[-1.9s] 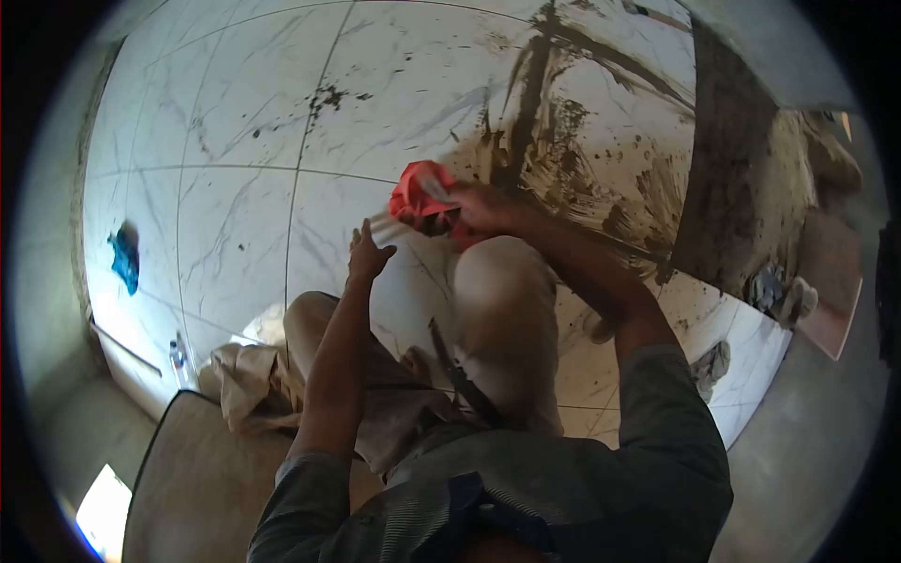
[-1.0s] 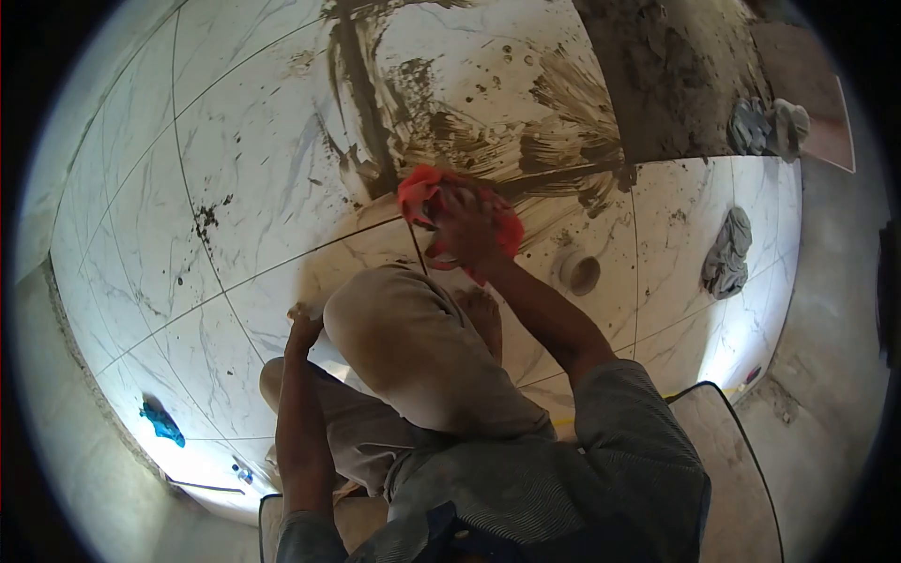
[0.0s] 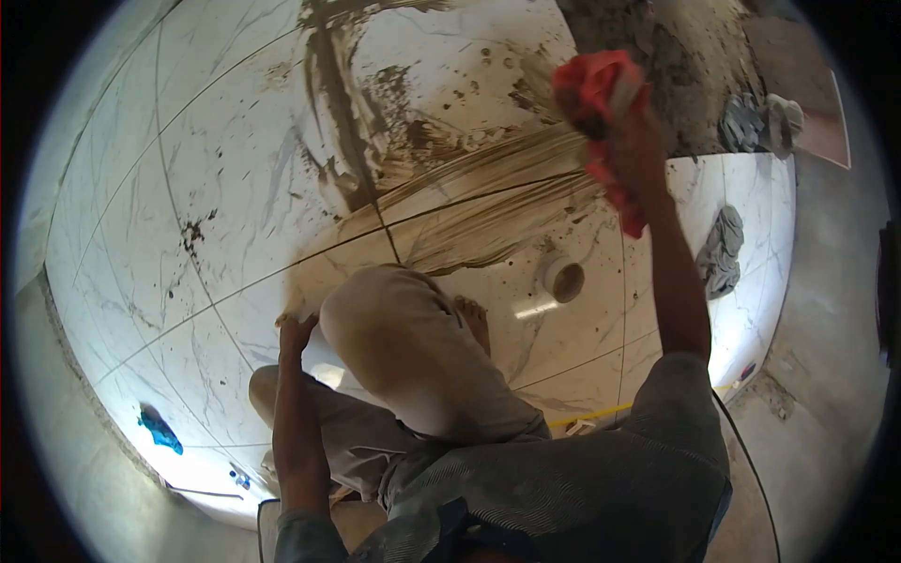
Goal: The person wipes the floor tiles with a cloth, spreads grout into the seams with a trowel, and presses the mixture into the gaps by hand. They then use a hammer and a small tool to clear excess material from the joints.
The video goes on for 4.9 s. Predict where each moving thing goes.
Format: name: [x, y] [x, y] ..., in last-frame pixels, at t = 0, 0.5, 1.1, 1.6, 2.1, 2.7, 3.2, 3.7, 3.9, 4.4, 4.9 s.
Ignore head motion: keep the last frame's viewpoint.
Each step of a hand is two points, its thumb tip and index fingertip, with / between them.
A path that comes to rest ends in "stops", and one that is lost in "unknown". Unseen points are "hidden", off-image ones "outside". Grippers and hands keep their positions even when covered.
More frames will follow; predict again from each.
red cloth: [605, 115] [491, 183] [539, 191] [659, 137] [646, 131] [366, 243] [326, 87] [354, 188] [346, 170] [300, 68] [329, 121]
left hand: [317, 315]/[298, 314] [307, 311]/[298, 311] [312, 307]/[299, 300] [307, 319]/[295, 314] [304, 316]/[296, 310] [315, 315]/[290, 310] [318, 314]/[280, 312] [315, 312]/[282, 312] [315, 313]/[288, 316] [301, 300]/[292, 310] [254, 246]/[233, 226]
right hand: [614, 130]/[607, 109] [476, 208]/[485, 167] [536, 200]/[540, 177] [651, 145]/[664, 131] [653, 118]/[664, 112] [380, 269]/[362, 261] [327, 95]/[320, 88] [377, 224]/[350, 206] [359, 203]/[340, 187] [304, 84]/[303, 72] [338, 147]/[332, 134]

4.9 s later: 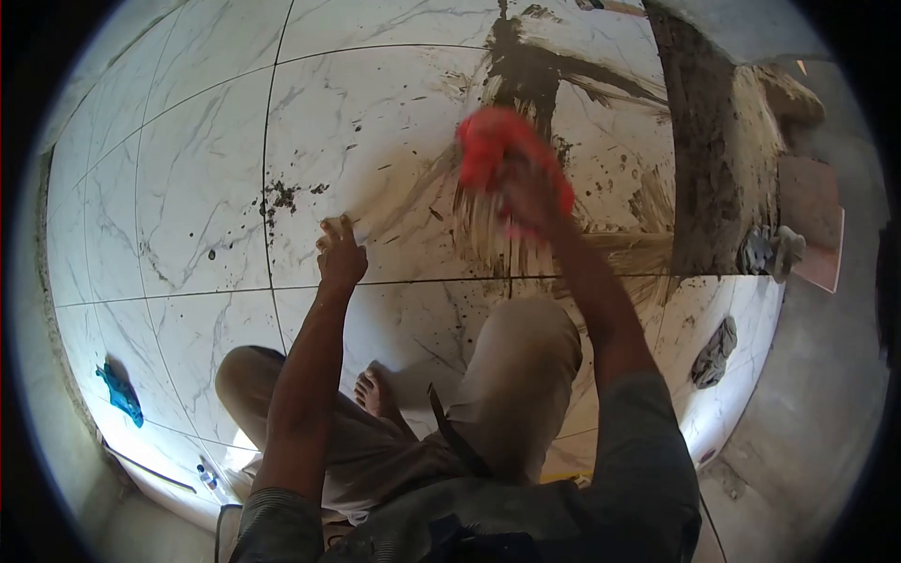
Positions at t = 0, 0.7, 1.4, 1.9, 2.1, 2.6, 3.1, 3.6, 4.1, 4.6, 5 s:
red cloth: [507, 163] [569, 244] [543, 231] [532, 121] [525, 72] [553, 136] [494, 80] [481, 37] [573, 43] [467, 165] [437, 95]
left hand: [363, 246]/[342, 213] [356, 237]/[344, 212] [336, 164]/[325, 134] [331, 155]/[324, 123] stops
right hand: [507, 192]/[503, 176] [576, 236]/[582, 232] [505, 252]/[548, 232] [502, 123]/[540, 120] [508, 66]/[544, 62] [537, 158]/[563, 134] [490, 105]/[498, 81] [477, 56]/[482, 31] [565, 35]/[574, 29] [471, 178]/[483, 160] [459, 100]/[460, 81]

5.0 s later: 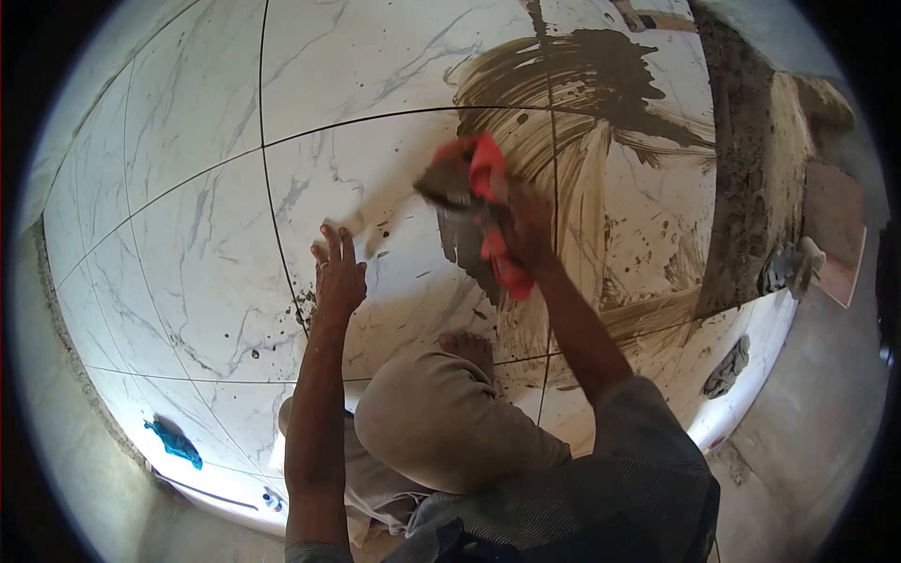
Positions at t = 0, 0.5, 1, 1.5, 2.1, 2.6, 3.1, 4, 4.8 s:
red cloth: [476, 200] [628, 91] [528, 137] [459, 211] [655, 99] [701, 152] [695, 168] [671, 147] [520, 6]
right hand: [502, 205]/[503, 180] [626, 78]/[646, 75] [541, 159]/[556, 137] [484, 239]/[481, 225] [642, 102]/[660, 87] [701, 148]/[715, 133] [686, 167]/[699, 158] [669, 156]/[674, 142] [532, 28]/[534, 3]

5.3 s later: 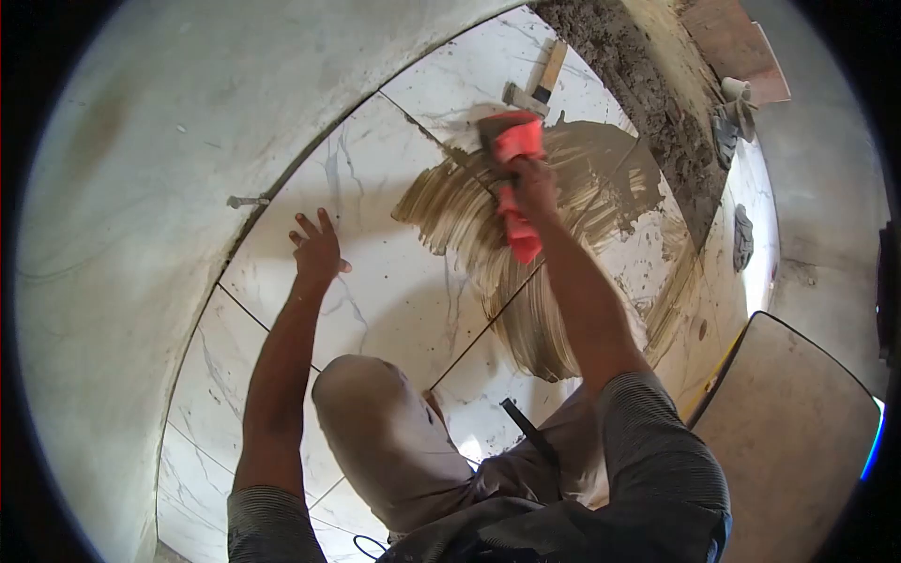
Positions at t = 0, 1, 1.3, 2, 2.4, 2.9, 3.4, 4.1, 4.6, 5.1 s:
red cloth: [515, 169] [532, 209] [488, 141] [563, 195] [518, 169] [570, 196] [577, 186] [581, 131] [651, 158] [617, 212]
right hand: [514, 177]/[512, 161] [538, 219]/[525, 206] [486, 138]/[480, 128] [564, 211]/[568, 191] [517, 190]/[522, 167] [572, 225]/[575, 208] [580, 209]/[580, 200] [576, 142]/[582, 128] [657, 154]/[661, 147] [619, 238]/[626, 223]

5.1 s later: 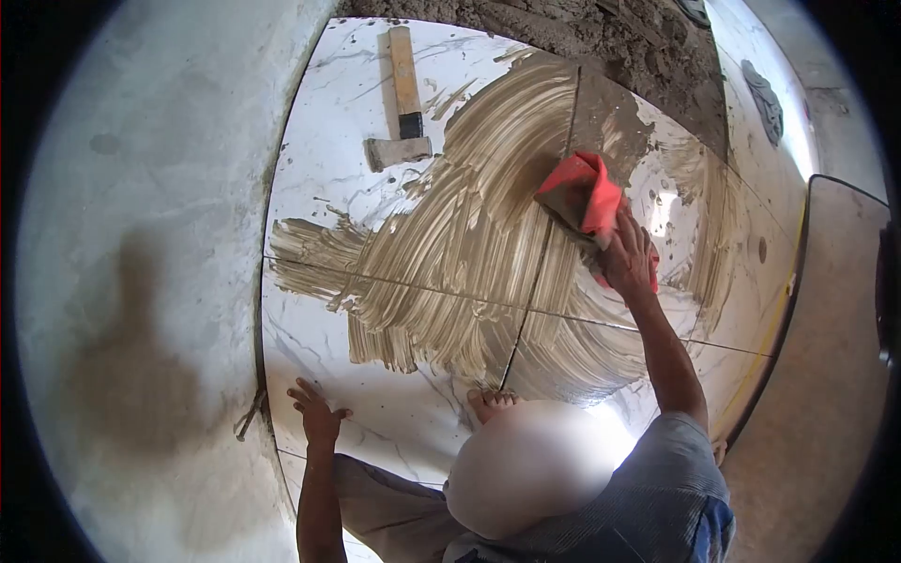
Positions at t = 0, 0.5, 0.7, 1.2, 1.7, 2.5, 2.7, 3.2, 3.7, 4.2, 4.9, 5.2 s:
red cloth: [590, 208] [609, 78] [632, 71] [649, 164] [669, 135] [624, 155] [592, 79] [565, 212] [601, 59] [559, 167] [492, 187] [317, 370]
right hand: [605, 242]/[607, 219] [619, 97]/[612, 81] [647, 85]/[649, 65] [654, 161]/[659, 149] [679, 120]/[665, 107] [641, 143]/[641, 132] [611, 64]/[613, 58] [589, 207]/[593, 188] [602, 49]/[611, 40] [571, 165]/[578, 146] [496, 157]/[499, 130] [324, 333]/[316, 297]

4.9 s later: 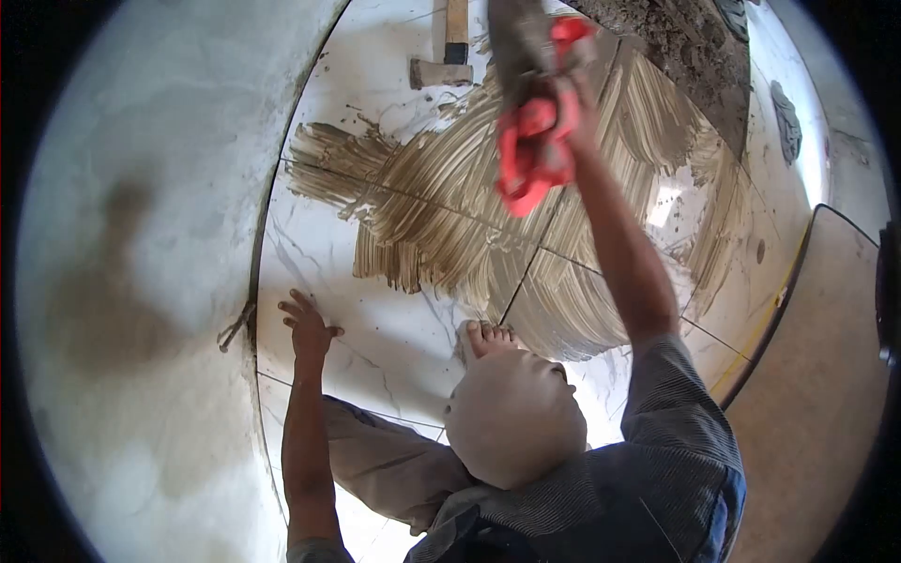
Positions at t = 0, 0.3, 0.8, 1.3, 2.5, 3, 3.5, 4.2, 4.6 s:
red cloth: [535, 113] [333, 256] [317, 285] [319, 275] [324, 288] stops
left hand: [338, 330]/[295, 289] [335, 328]/[285, 291] [330, 327]/[311, 312] [323, 313]/[298, 286] [419, 402]/[410, 395] outside outside [772, 518]/[746, 515] [806, 494]/[787, 492]
right hand: [544, 88]/[548, 67] [340, 228]/[340, 190] [524, 203]/[519, 188] [580, 352]/[588, 333] [693, 388]/[695, 377] [734, 461]/[732, 451] [790, 471]/[788, 460] [813, 463]/[812, 451] [850, 387]/[846, 379]

